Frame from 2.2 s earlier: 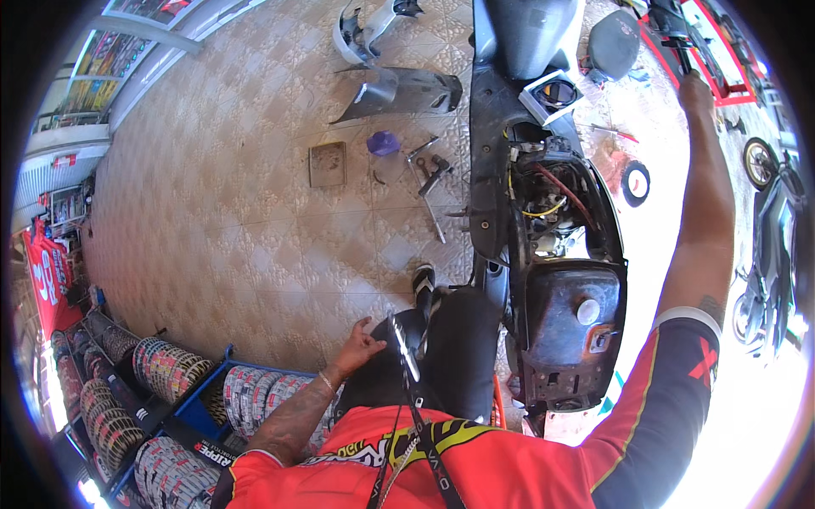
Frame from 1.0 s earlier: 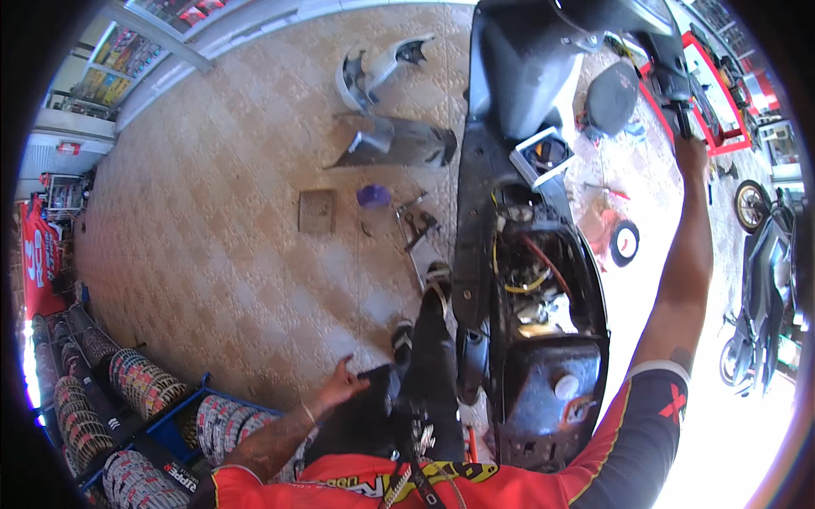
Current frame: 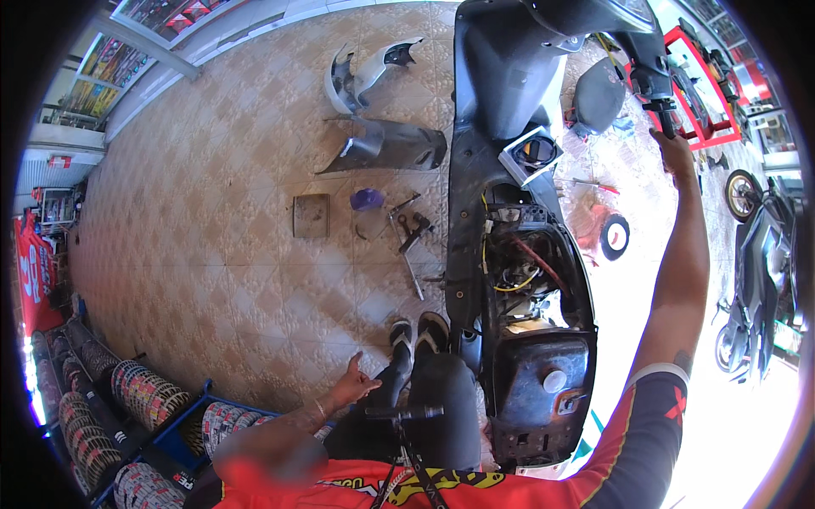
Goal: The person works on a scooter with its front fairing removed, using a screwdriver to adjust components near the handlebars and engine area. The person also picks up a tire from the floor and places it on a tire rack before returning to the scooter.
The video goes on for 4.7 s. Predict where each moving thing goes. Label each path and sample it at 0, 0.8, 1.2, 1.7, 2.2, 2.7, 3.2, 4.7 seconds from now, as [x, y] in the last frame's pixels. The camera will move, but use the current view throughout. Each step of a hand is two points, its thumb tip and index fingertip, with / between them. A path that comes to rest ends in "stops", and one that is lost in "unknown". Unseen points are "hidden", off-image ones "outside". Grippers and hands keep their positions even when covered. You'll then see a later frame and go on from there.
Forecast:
left hand: [379, 382]/[358, 354] [374, 379]/[354, 354] [381, 372]/[360, 345] [361, 387]/[348, 363] [339, 395]/[319, 366] [331, 396]/[316, 371] [339, 392]/[328, 365] [412, 421]/[411, 386]
right hand: [652, 128]/[660, 148] [655, 133]/[660, 144] [657, 130]/[664, 137] [573, 236]/[617, 215] [506, 378]/[536, 349] [506, 378]/[535, 348] [503, 383]/[528, 351] [538, 485]/[558, 471]

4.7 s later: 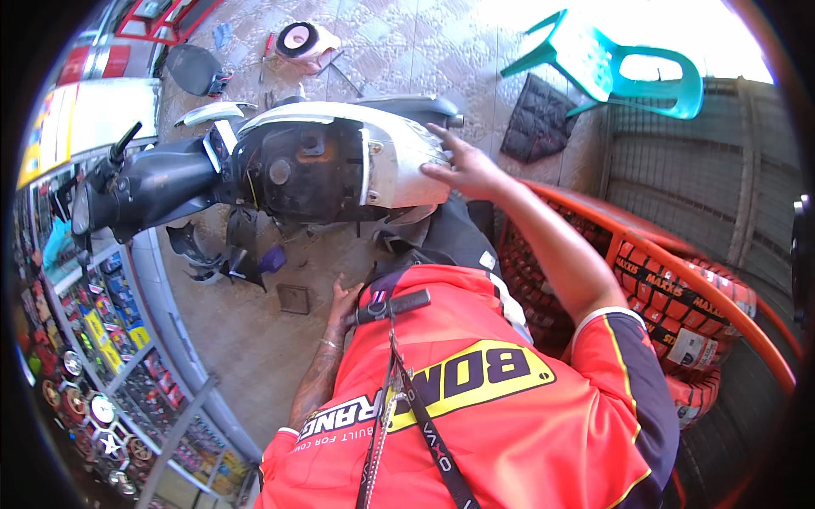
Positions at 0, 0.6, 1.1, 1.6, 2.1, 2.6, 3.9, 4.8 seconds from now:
black plastic drain pan: hidden [482, 222] [482, 222] [476, 222] [464, 215] [475, 221] [474, 190] [474, 190]
left hand: [359, 285]/[341, 274] [377, 295]/[361, 270] [407, 331]/[389, 310] [410, 346]/[392, 329] [411, 335]/[390, 319] [404, 336]/[384, 321] [400, 338]/[383, 320] [351, 334]/[327, 309]
right hand: [430, 168]/[439, 127] [510, 274]/[516, 272] [484, 232]/[493, 230] [494, 202]/[494, 205] [459, 232]/[465, 228] [462, 235]/[463, 233] [454, 264]/[459, 256] [473, 352]/[485, 347]

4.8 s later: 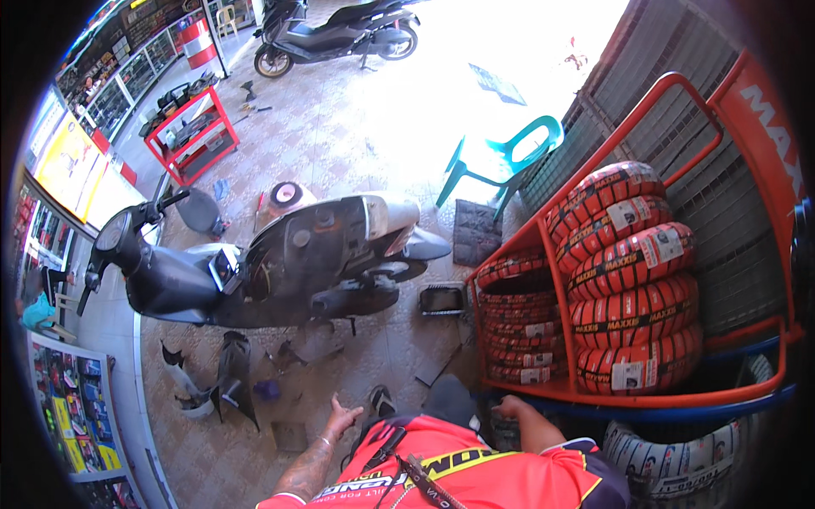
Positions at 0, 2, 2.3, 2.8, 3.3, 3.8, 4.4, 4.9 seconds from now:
left hand: [362, 410]/[332, 397] [354, 344]/[333, 338] [356, 341]/[333, 333] [356, 341]/[337, 337] [368, 321]/[346, 326] [408, 281]/[392, 287] [415, 275]/[409, 283] [419, 264]/[423, 272]
right hand: [491, 409]/[501, 405] [638, 113]/[650, 120] [637, 112]/[649, 119] [638, 113]/[653, 117] [512, 176]/[519, 171] [498, 219]/[502, 222] [466, 182]/[468, 184] [485, 169]/[487, 172]

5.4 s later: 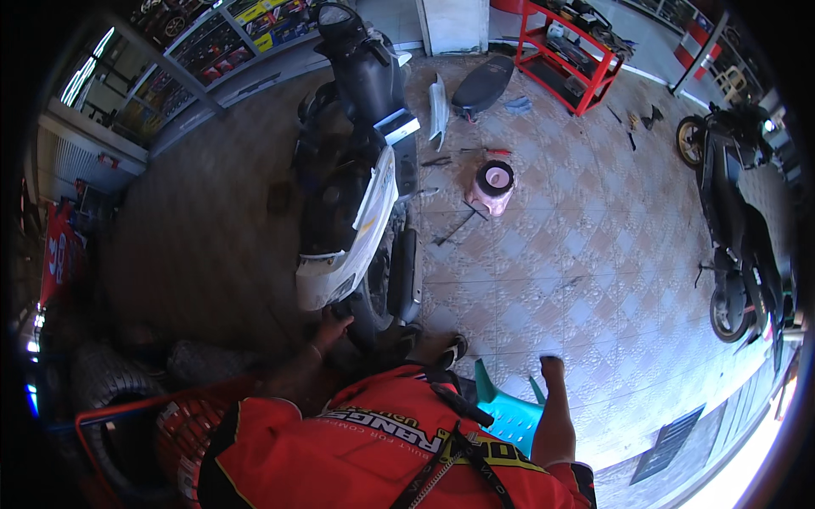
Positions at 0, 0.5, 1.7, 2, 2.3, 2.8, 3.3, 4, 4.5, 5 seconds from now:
red-handled screwdriver: [488, 150] [488, 150] [488, 150] [488, 150] [488, 150] [487, 152] [493, 161] [424, 85] [372, 47] [366, 44]
left hand: [352, 318]/[331, 303] [367, 305]/[357, 300] [380, 269]/[374, 282] [372, 255]/[381, 260] [385, 260]/[368, 264] [364, 261]/[351, 270] [359, 272]/[345, 282] [379, 250]/[376, 269] [386, 237]/[377, 269] [389, 233]/[384, 263]
right hand: [540, 360]/[540, 364] [489, 213]/[494, 208] [378, 58]/[372, 70] [396, 15]/[390, 22] [421, 26]/[415, 33] [502, 156]/[504, 153] [512, 168]/[514, 166] [443, 88]/[441, 84] [382, 51]/[382, 47] [377, 47]/[379, 44]

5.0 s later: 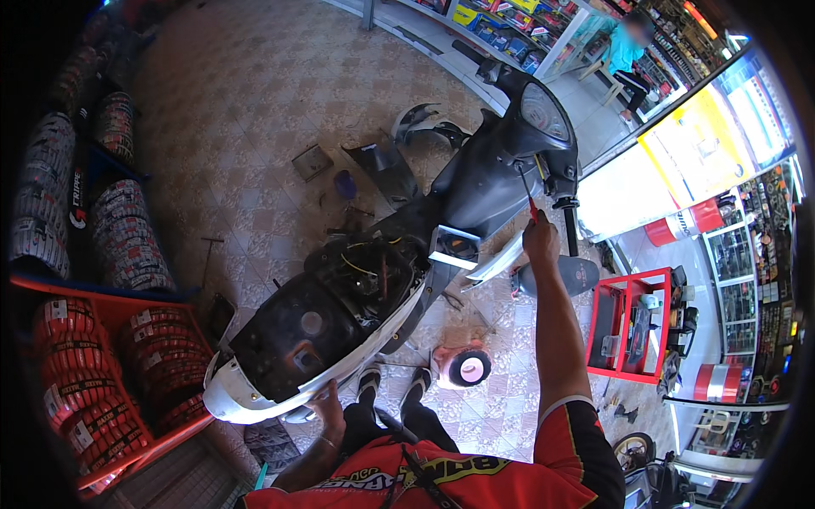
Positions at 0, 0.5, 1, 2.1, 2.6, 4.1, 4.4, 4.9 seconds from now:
red-handled screwdriver: [530, 200] [520, 172] [503, 176] [523, 175] stops
left hand: [333, 383]/[308, 390] [336, 383]/[312, 392] [334, 382]/[317, 390] [323, 374]/[304, 391] [319, 377]/[310, 388] [316, 380]/[288, 400] [319, 377]/[296, 391] [325, 379]/[292, 397]
right hand: [533, 220]/[539, 214] [514, 193]/[517, 195] [501, 178]/[499, 180] [490, 183]/[493, 183] [511, 178]/[505, 185] [511, 173]/[501, 178] [507, 174]/[502, 187] [508, 171]/[505, 189]

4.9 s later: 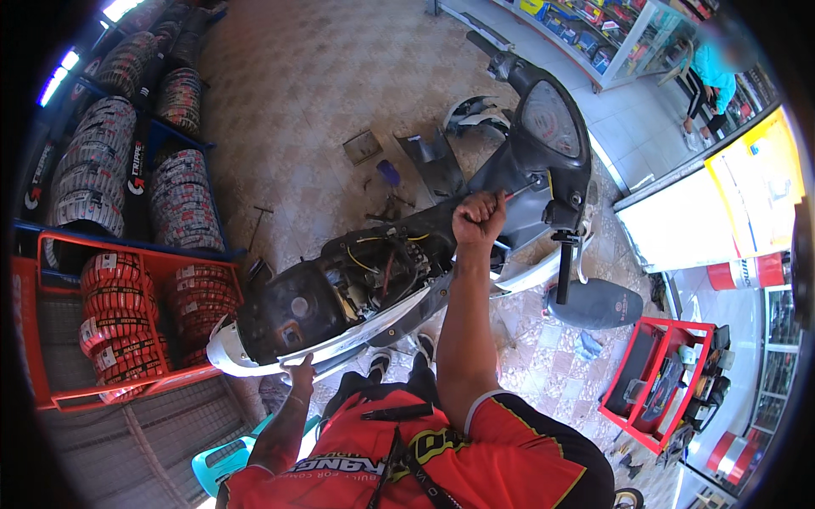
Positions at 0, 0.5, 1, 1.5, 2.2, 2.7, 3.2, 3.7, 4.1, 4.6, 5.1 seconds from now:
red-handled screwdriver: [508, 196] [503, 195] [476, 198] [323, 369] [259, 326] [269, 313] [271, 315] [237, 274] [278, 251] [264, 225] [289, 227]
left hand: [312, 355]/[284, 363] [312, 358]/[287, 361] [313, 360]/[290, 360] [306, 382]/[281, 374] [284, 416]/[261, 409] [251, 416]/[235, 403] [219, 413]/[216, 411] [209, 391]/[210, 390] [188, 349]/[190, 350] [184, 262]/[188, 261] [218, 210]/[220, 210]
right hand: [504, 187]/[495, 209] [505, 187]/[497, 205] [470, 189]/[469, 203] [333, 400]/[345, 399] [265, 349]/[276, 344] [268, 336]/[281, 329] [272, 342]/[284, 336] [237, 296]/[247, 288] [271, 262]/[286, 269] [251, 240]/[265, 254] [270, 237]/[279, 250]

